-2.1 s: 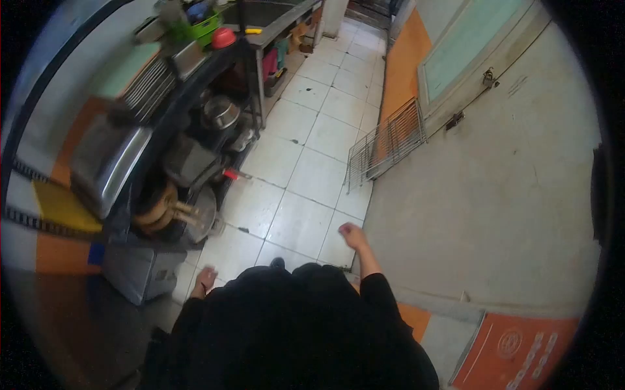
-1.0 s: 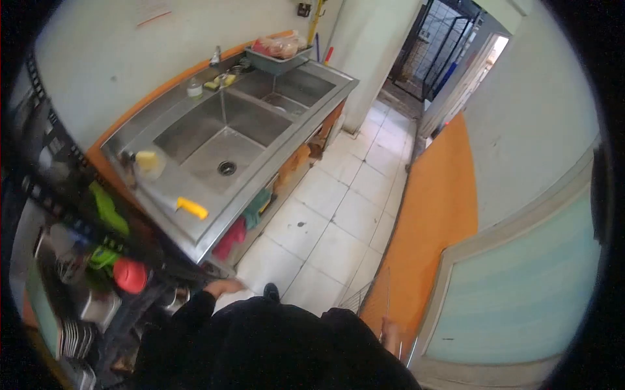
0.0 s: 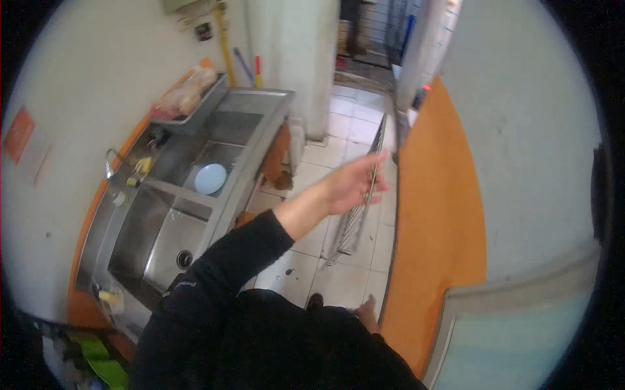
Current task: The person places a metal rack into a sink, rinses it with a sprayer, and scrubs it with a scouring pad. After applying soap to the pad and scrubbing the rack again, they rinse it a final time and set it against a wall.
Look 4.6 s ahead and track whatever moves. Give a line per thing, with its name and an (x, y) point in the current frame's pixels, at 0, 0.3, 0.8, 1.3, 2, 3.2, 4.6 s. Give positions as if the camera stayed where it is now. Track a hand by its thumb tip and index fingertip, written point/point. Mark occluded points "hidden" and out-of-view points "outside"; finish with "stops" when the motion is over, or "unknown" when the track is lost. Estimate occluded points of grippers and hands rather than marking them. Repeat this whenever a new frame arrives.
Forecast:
metal wire rack: (359, 200) (256, 164) (172, 234) (170, 243) (173, 240) stops
chrome faucet spout with sprayer head: (109, 168) (109, 168) (109, 168) (109, 168) (109, 168) (109, 168) (124, 160)
left hand: (379, 153)/(383, 167) (103, 155)/(145, 122) (126, 301)/(131, 303) (140, 317)/(145, 318) (136, 311)/(133, 316) (131, 219)/(136, 219) (149, 319)/(145, 317)
right hand: (370, 290)/(358, 294) (359, 234)/(336, 227) (241, 185)/(243, 170) (200, 195)/(201, 183) (207, 201)/(212, 207) (144, 175)/(144, 174) (123, 167)/(126, 161)

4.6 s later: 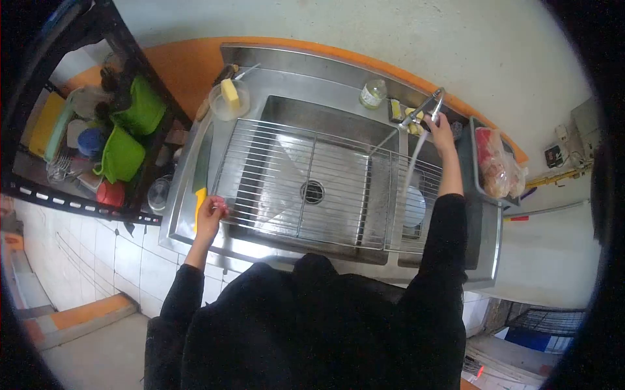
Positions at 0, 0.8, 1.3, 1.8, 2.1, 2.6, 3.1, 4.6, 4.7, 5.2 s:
steel wool scrubber: (456, 131) (456, 131) (456, 131) (456, 131) (456, 129) hidden hidden (457, 120) (458, 121) (449, 117)
left hand: (223, 206)/(223, 201) (337, 187)/(331, 163) (343, 203)/(338, 180) (340, 205)/(335, 182) (344, 204)/(339, 182) (335, 204)/(332, 184) (247, 263)/(238, 247) (230, 284)/(225, 274) (224, 284)/(220, 275) (217, 272)/(213, 262)
right hand: (425, 118)/(431, 115) (412, 118)/(408, 114) (411, 131)/(415, 128) (415, 114)/(421, 114) (449, 130)/(451, 124) (451, 137)/(458, 128) (457, 121)/(463, 129) (453, 115)/(450, 110) (450, 118)/(454, 113) (457, 107)/(451, 109)

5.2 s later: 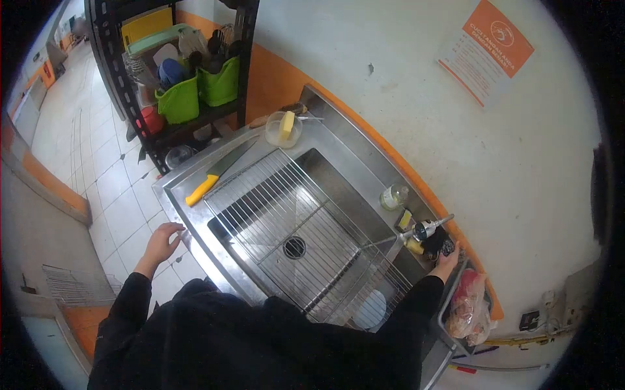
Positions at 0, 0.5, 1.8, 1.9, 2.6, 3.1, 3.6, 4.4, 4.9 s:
steel wool scrubber: (447, 248) (460, 245) (353, 263) (355, 257) (344, 235) (364, 251) (371, 208) (291, 181) (345, 236)
black square scouring pad: (436, 241) (448, 240) (384, 261) (384, 261) (384, 261) (384, 261) (368, 212) (357, 191) (357, 191)
left hand: (179, 238)/(182, 229) (188, 236)/(192, 226) (257, 222)/(266, 193) stops
right hand: (458, 242)/(453, 242) (470, 243)/(467, 239) (350, 262)/(358, 263) (352, 254)/(357, 258) (334, 232)/(340, 230) (360, 248)/(369, 245) (362, 210)/(380, 206) (289, 186)/(293, 183) (341, 235)/(346, 235)

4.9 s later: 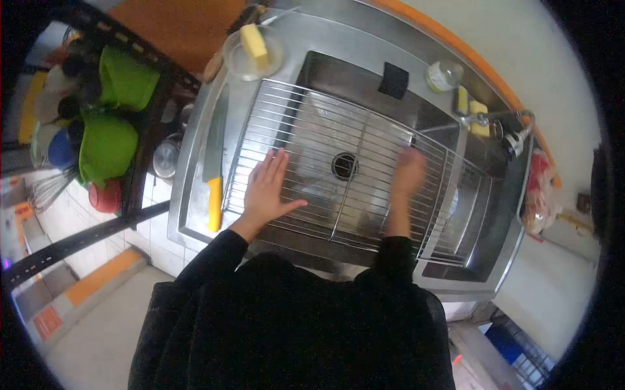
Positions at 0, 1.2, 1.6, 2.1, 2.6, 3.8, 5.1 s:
steel wool scrubber: (407, 153) (311, 141) (338, 172) (277, 110) (255, 128) (386, 220) (440, 229)
left hand: (305, 202)/(284, 153) (293, 198)/(263, 148) (293, 197)/(260, 148) (291, 192)/(250, 142) (289, 194)/(239, 142) (294, 192)/(258, 143) unknown
right hand: (403, 154)/(407, 150) (304, 155)/(308, 144) (332, 177)/(333, 167) (271, 122)/(270, 116) (262, 139)/(261, 133) (382, 228)/(386, 218) (434, 237)/(434, 227)

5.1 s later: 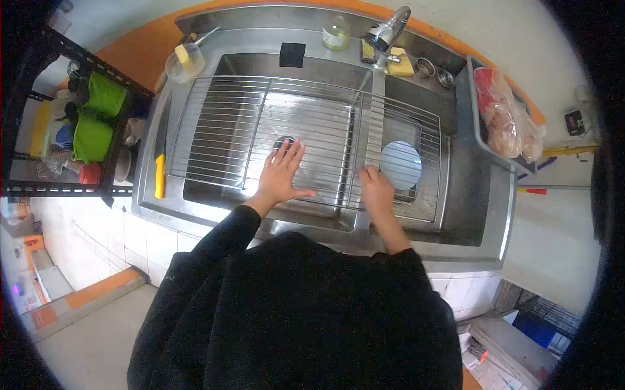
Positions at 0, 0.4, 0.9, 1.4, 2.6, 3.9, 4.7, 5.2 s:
steel wool scrubber: (369, 171) (378, 174) (367, 175) (372, 164) (406, 172) (375, 161) (367, 162) (380, 165)
right hand: (365, 181)/(361, 170) (372, 189)/(367, 173) (359, 187)/(361, 177) (364, 172)/(365, 165) (401, 183)/(400, 173) (368, 168)/(373, 161) (360, 173)/(360, 168) (373, 176)/(373, 171)

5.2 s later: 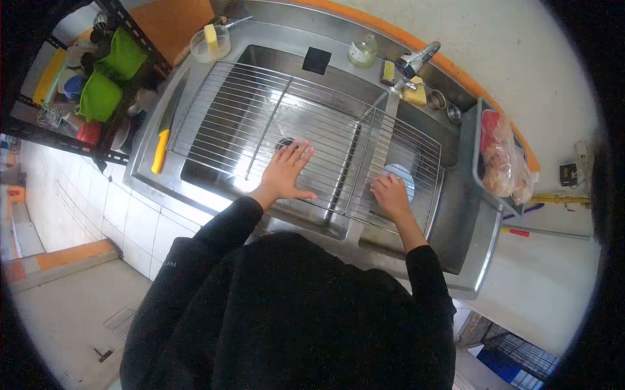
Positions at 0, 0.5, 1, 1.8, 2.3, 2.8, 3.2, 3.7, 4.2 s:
steel wool scrubber: (381, 181) (370, 178) (374, 181) (388, 136) (361, 137) (389, 132) (444, 164) (430, 181) (426, 181)
right hand: (373, 191)/(373, 186) (364, 190)/(360, 182) (369, 192)/(365, 185) (379, 133)/(388, 130) (359, 140)/(359, 136) (385, 130)/(390, 134) (436, 160)/(440, 164) (425, 176)/(428, 182) (422, 183)/(426, 178)

